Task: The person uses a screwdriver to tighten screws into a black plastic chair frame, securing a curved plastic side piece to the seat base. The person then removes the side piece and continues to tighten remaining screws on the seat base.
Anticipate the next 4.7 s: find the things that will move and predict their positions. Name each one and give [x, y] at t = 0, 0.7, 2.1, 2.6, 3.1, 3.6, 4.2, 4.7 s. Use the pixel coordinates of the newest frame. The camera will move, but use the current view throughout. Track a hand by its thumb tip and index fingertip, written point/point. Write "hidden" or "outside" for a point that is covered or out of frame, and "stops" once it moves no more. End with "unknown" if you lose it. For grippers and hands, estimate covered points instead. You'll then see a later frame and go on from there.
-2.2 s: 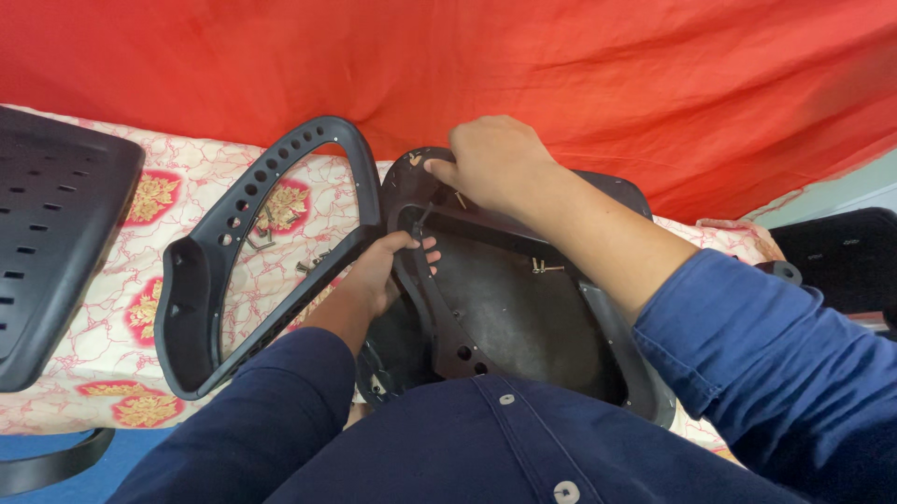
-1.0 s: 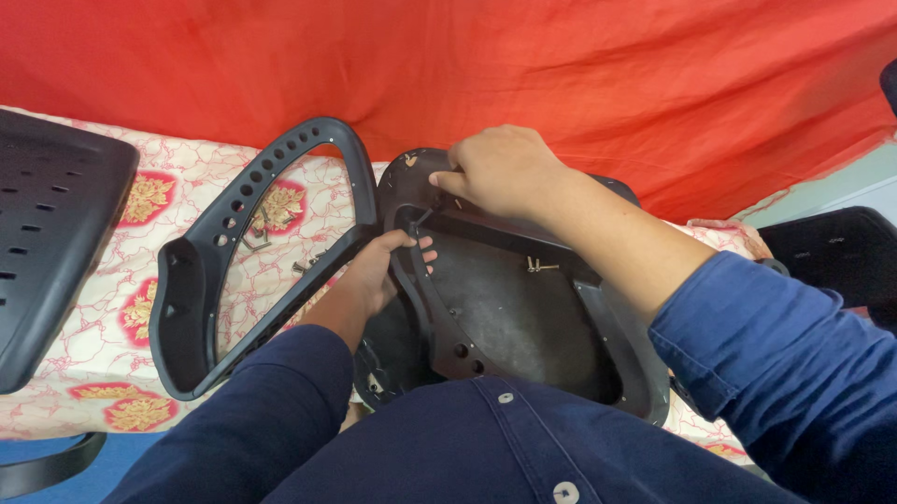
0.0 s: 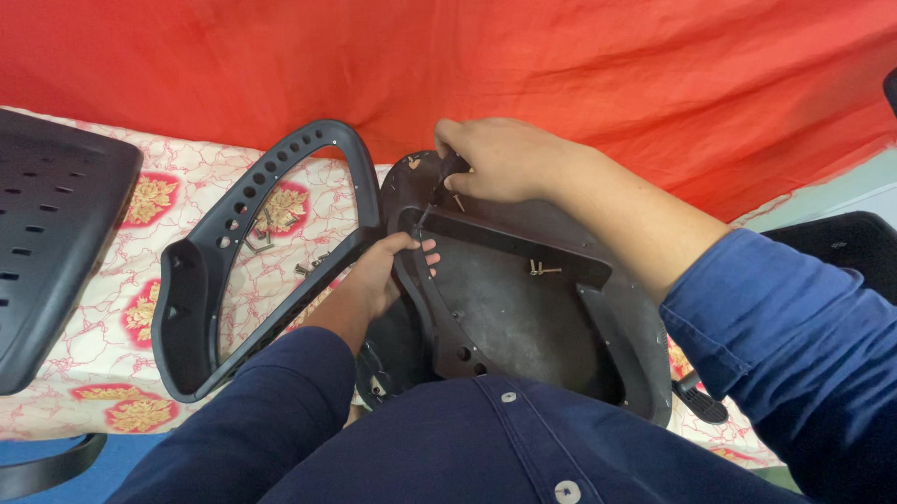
black-handled screwdriver: [442, 186] [431, 191] [434, 181] [428, 191] stops
right hand: [451, 186]/[455, 157] [431, 194]/[443, 170] [442, 183]/[442, 154] [420, 173]/[443, 143] [401, 180]/[432, 167] [434, 176]/[440, 150] [432, 189]/[436, 153] [411, 178]/[448, 165]

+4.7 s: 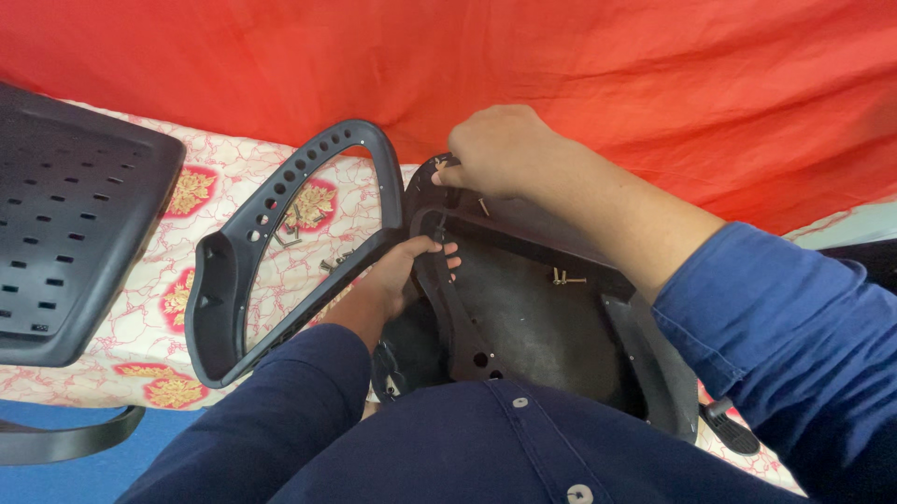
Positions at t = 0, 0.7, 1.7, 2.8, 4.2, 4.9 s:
right hand: [441, 183]/[478, 171] [438, 187]/[472, 168] [445, 182]/[470, 160] [466, 184]/[470, 164] [474, 180]/[494, 141] [441, 171]/[476, 164]

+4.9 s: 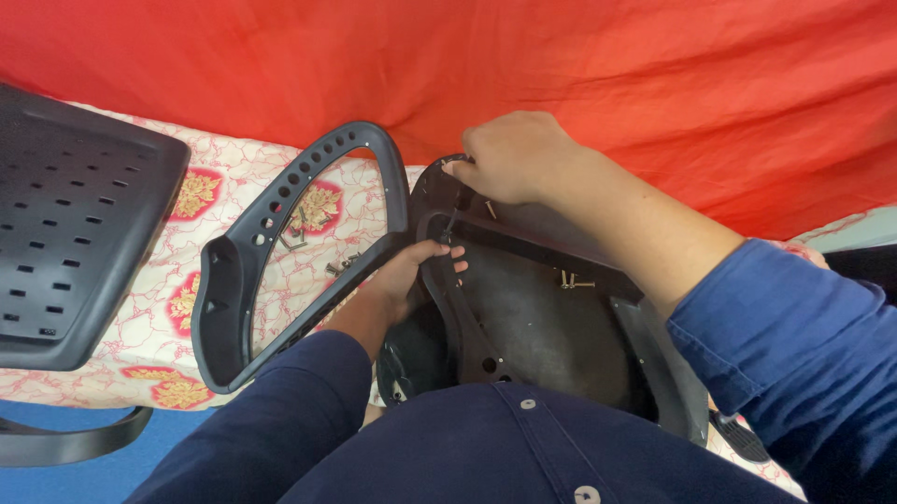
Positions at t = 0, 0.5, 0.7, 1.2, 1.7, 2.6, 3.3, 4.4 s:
right hand: [453, 171]/[487, 166] [459, 189]/[476, 170] [447, 174]/[497, 171] [458, 191]/[477, 168] [476, 190]/[483, 153] [467, 190]/[473, 161] [455, 168]/[450, 165] [446, 164]/[478, 147]

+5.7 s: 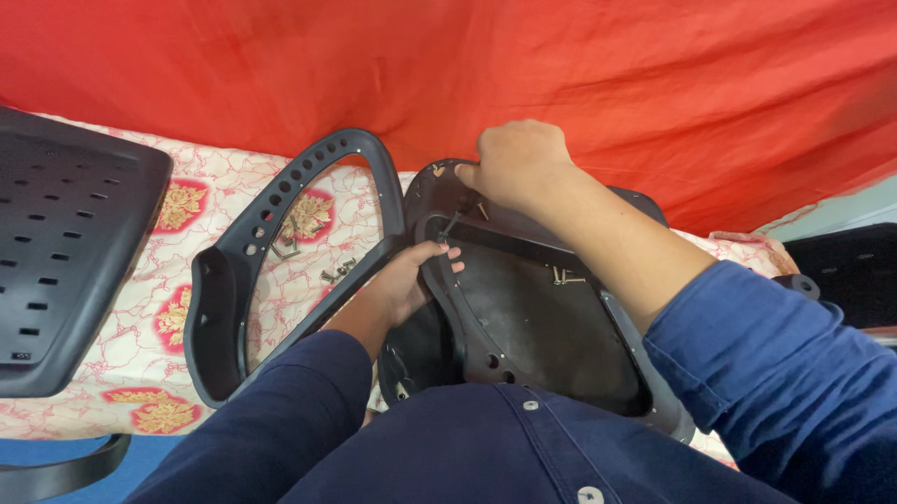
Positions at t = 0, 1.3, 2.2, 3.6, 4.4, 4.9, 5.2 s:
black-handled screwdriver: [465, 202] [460, 200] [458, 212] [455, 206] [449, 221] [447, 211] [458, 215]
black plastic armrest with holes: [479, 346] [481, 351] [470, 361] stops
right hand: [464, 176]/[501, 173] [447, 174]/[493, 170] [444, 180]/[466, 165] [452, 168]/[440, 167] [420, 195]/[433, 187] [453, 216]/[451, 185] [457, 212]/[473, 180]

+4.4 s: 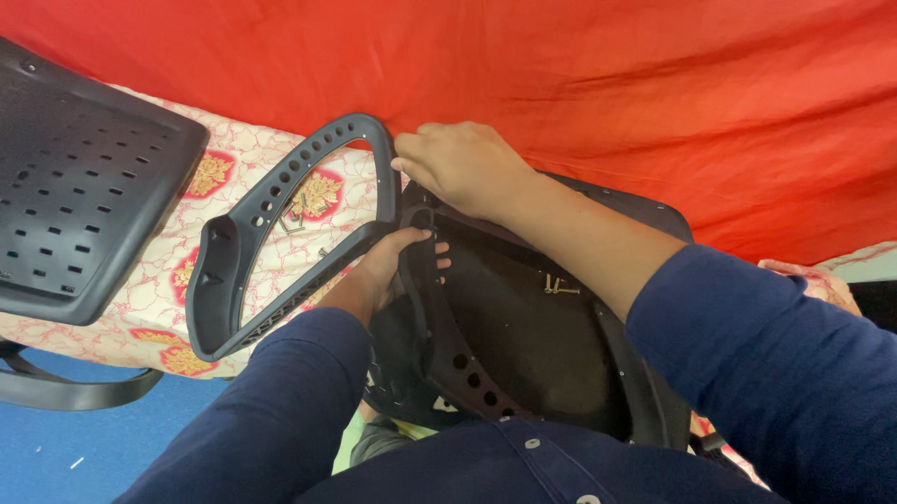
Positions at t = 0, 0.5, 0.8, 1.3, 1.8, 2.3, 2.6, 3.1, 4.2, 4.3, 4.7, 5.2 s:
black-handled screwdriver: [429, 197] [432, 188] [444, 193] [447, 195] [464, 192] [450, 188] [454, 188] [457, 176] [467, 178] [463, 181] [470, 182] [493, 181]
black plastic armrest with holes: [448, 347] [450, 344] [451, 343] [454, 343] [455, 343] [457, 342] [460, 341] [461, 335] [461, 333] [463, 332] [480, 335] [494, 340]
left hand: [424, 232]/[434, 236] [426, 230]/[436, 236] [426, 229]/[438, 237] [428, 228]/[440, 236] [429, 228]/[441, 237] [429, 227]/[439, 232] [430, 227]/[441, 232] [433, 224]/[442, 231] [433, 222]/[443, 229] [434, 221]/[443, 230] [451, 227]/[457, 234] [467, 232]/[471, 237]
right hand: [398, 168]/[415, 161] [438, 193]/[437, 161] [442, 190]/[462, 158] [447, 195]/[470, 176] [467, 182]/[490, 177] [450, 186]/[468, 170] [461, 188]/[474, 152] [463, 177]/[474, 153] [473, 188]/[478, 147] [475, 188]/[467, 156] [466, 175]/[486, 162] [499, 177]/[513, 150]

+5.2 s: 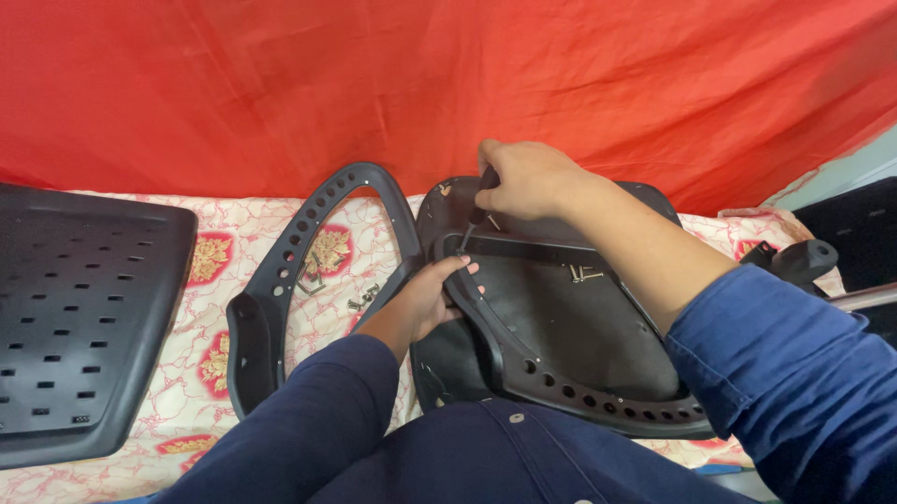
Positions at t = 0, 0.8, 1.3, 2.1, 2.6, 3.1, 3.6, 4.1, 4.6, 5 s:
black-handled screwdriver: [481, 207] [457, 215] stops
black plastic armrest with holes: [514, 356] [497, 356] [490, 359] stops
left hand: [465, 258]/[469, 261] [451, 260]/[453, 264] [449, 254]/[448, 262] [447, 260]/[449, 267] stops
right hand: [486, 202]/[493, 174] [451, 195]/[456, 182] [432, 193]/[449, 187] [446, 196]/[477, 190] [446, 208]/[470, 191] [459, 214]/[464, 191] [460, 210]/[473, 176] [442, 204]/[484, 208] [462, 200]/[476, 179] [443, 195]/[473, 190]

